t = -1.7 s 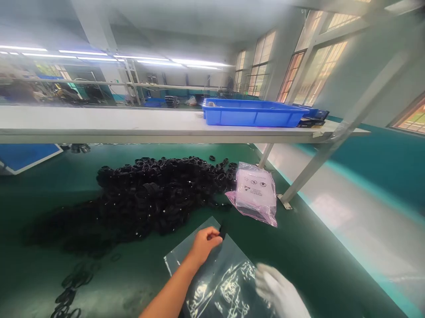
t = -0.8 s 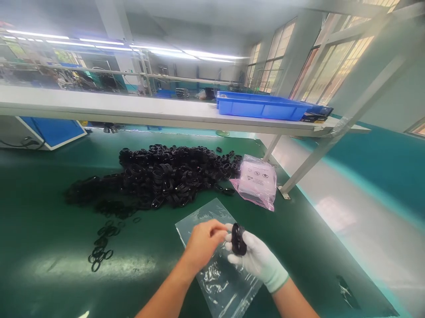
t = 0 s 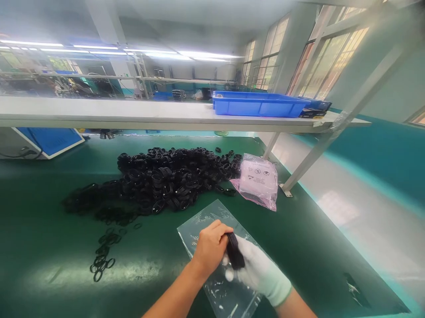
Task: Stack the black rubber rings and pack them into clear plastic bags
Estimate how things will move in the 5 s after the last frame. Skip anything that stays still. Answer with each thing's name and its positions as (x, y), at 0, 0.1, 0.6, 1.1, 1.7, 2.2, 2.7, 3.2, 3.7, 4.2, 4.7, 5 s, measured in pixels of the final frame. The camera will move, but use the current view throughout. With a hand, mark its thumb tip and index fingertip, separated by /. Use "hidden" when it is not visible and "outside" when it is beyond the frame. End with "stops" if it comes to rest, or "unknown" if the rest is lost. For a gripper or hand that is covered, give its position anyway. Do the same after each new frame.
clear plastic bag: (219, 258) (219, 258) (219, 258) (219, 258) (219, 258) (227, 260) (219, 250) (221, 248) (218, 258) (216, 264) (216, 265) (227, 260)
stack of black rubber rings: (234, 251) (233, 249) (225, 250) (220, 258) (212, 250) (170, 221) stops
left hand: (222, 239)/(235, 236) (221, 235)/(234, 233) (222, 235)/(228, 233) (219, 241)/(221, 241) (197, 237)/(206, 232) (201, 234)/(201, 231) (260, 281)/(261, 283) (259, 276)/(259, 280) (260, 277)/(260, 281) (263, 279)/(264, 286) (261, 269)/(262, 277) (251, 249)/(249, 256)
right hand: (239, 247)/(225, 245) (243, 236)/(225, 240) (233, 238)/(219, 246) (218, 245)/(210, 249) (209, 244)/(204, 242) (264, 244)/(267, 244) (293, 279)/(293, 278) (263, 271)/(268, 279) (268, 283)/(267, 283) (264, 272)/(266, 284) (269, 280)/(267, 282) (278, 276)/(277, 282)

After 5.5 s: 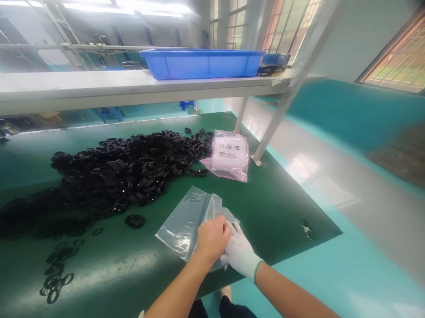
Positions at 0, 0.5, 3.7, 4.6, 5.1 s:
clear plastic bag: (196, 225) (209, 223) (212, 215) (201, 226) (201, 226)
stack of black rubber rings: (135, 221) (135, 221) (124, 228) (136, 248) (136, 248)
small bundle of black rubber rings: hidden hidden hidden (158, 208) (136, 243)
left hand: (223, 223)/(223, 230) (201, 213)/(200, 206) (128, 233)/(125, 223) (129, 231)/(136, 216) (133, 236)/(148, 229)
right hand: (220, 252)/(216, 232) (228, 251)/(225, 232) (205, 229)/(207, 234) (158, 216)/(158, 204) (125, 238)/(128, 241)

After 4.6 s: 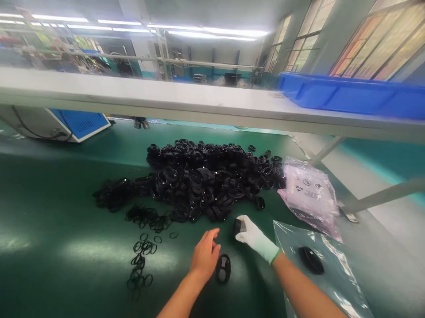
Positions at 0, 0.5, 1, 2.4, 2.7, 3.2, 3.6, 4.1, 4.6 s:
stack of black rubber rings: (224, 268) (224, 268) (227, 270) (238, 272) (237, 273) (238, 274) (234, 273) stops
small bundle of black rubber rings: (238, 228) (234, 271) (252, 265) hidden hidden hidden hidden hidden hidden
small bundle of black rubber rings: hidden hidden hidden (208, 233) (209, 233) (229, 274) hidden hidden hidden
small bundle of black rubber rings: hidden hidden hidden hidden hidden hidden hidden (210, 259) (219, 272)
left hand: (216, 247)/(221, 231) (224, 258)/(239, 255) (219, 296)/(226, 252) (201, 243)/(205, 240) (203, 249)/(218, 232) (230, 301)/(234, 259) (226, 285)/(229, 253) (202, 250)/(205, 253) (214, 290)/(222, 254)
right hand: (240, 240)/(237, 223) (230, 263)/(226, 264) (249, 272)/(249, 256) (238, 277)/(239, 267) (238, 277)/(239, 268) (240, 277)/(240, 265) (233, 276)/(238, 266) stops

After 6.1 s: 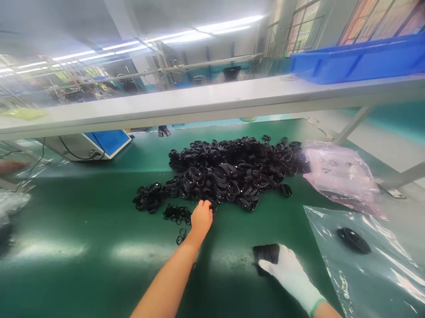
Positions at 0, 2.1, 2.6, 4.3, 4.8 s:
clear plastic bag: (369, 269) (369, 269) (369, 269) hidden (380, 263)
stack of black rubber rings: (267, 258) (263, 257) (259, 246) outside outside
left hand: (211, 210)/(212, 206) (258, 277)/(253, 243) (246, 263)/(249, 238) unknown

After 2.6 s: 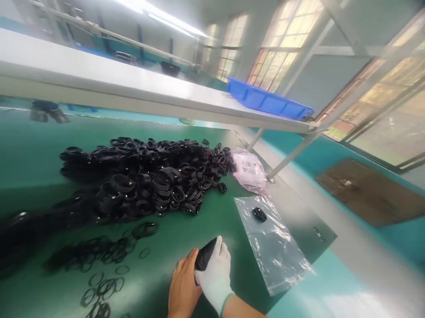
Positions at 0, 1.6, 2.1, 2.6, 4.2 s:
clear plastic bag: (272, 242) hidden (290, 228) (288, 226) (302, 232)
stack of black rubber rings: (207, 254) (334, 252) (321, 240) (325, 238) (292, 242)
right hand: (203, 271)/(222, 239) (346, 252)/(318, 241) (329, 240)/(309, 236) (334, 240)/(313, 233) (300, 252)/(293, 228)

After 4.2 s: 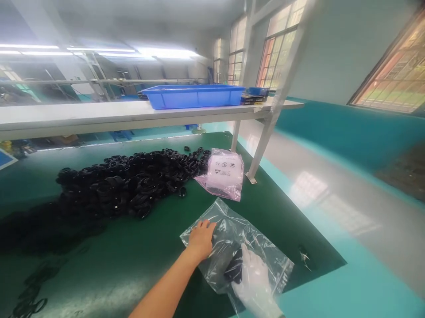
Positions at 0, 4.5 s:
clear plastic bag: (236, 252) (234, 264)
stack of black rubber rings: (236, 263) (227, 230)
left hand: (213, 241)/(219, 227) (197, 251)/(199, 233)
right hand: (241, 279)/(245, 244) (207, 246)/(208, 232)

